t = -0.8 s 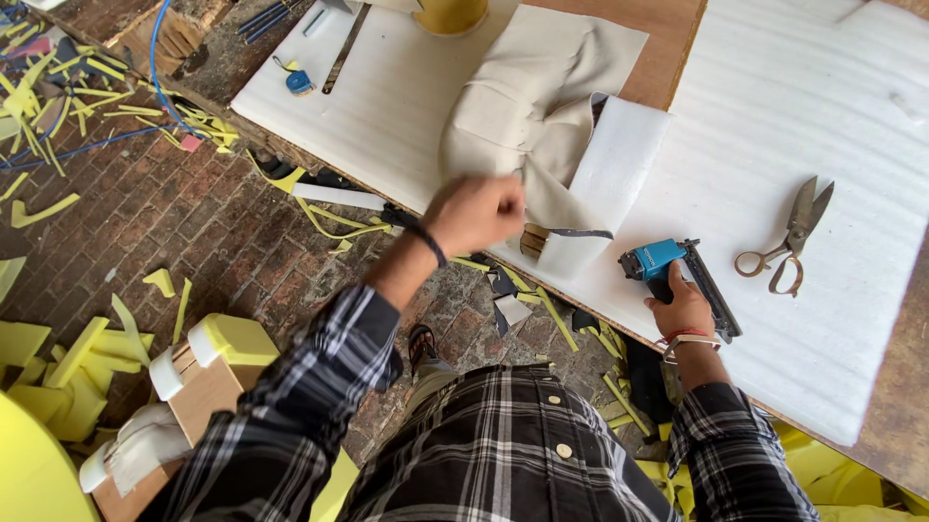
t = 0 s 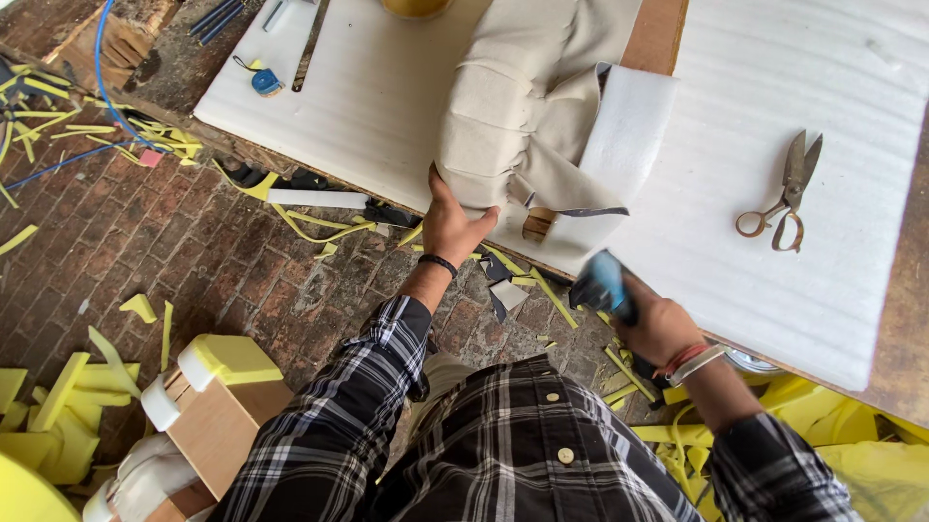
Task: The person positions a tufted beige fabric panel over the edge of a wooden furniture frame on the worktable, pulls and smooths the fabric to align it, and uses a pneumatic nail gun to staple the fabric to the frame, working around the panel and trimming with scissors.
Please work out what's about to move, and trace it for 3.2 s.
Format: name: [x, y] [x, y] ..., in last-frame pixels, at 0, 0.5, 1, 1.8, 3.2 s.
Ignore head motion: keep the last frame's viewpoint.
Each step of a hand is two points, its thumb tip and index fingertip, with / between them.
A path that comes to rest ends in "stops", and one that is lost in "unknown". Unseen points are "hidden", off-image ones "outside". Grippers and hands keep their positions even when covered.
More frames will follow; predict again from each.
blue pneumatic nail gun: [613, 294] [522, 272] [525, 278] [687, 267] [674, 297]
large metal scissors: [787, 199] [787, 199] [787, 199] [787, 199] [566, 354]
tufted beige fabric panel: [520, 104] [542, 123] [551, 135] [525, 103] [540, 125]
left hand: [496, 205]/[429, 159] [500, 215]/[450, 156] [484, 220]/[463, 168] [546, 222]/[549, 149] [557, 219]/[630, 169]
right hand: [615, 323]/[622, 279] [535, 298]/[532, 244] [545, 310]/[545, 259] [651, 285]/[677, 243] [529, 360]/[561, 380]

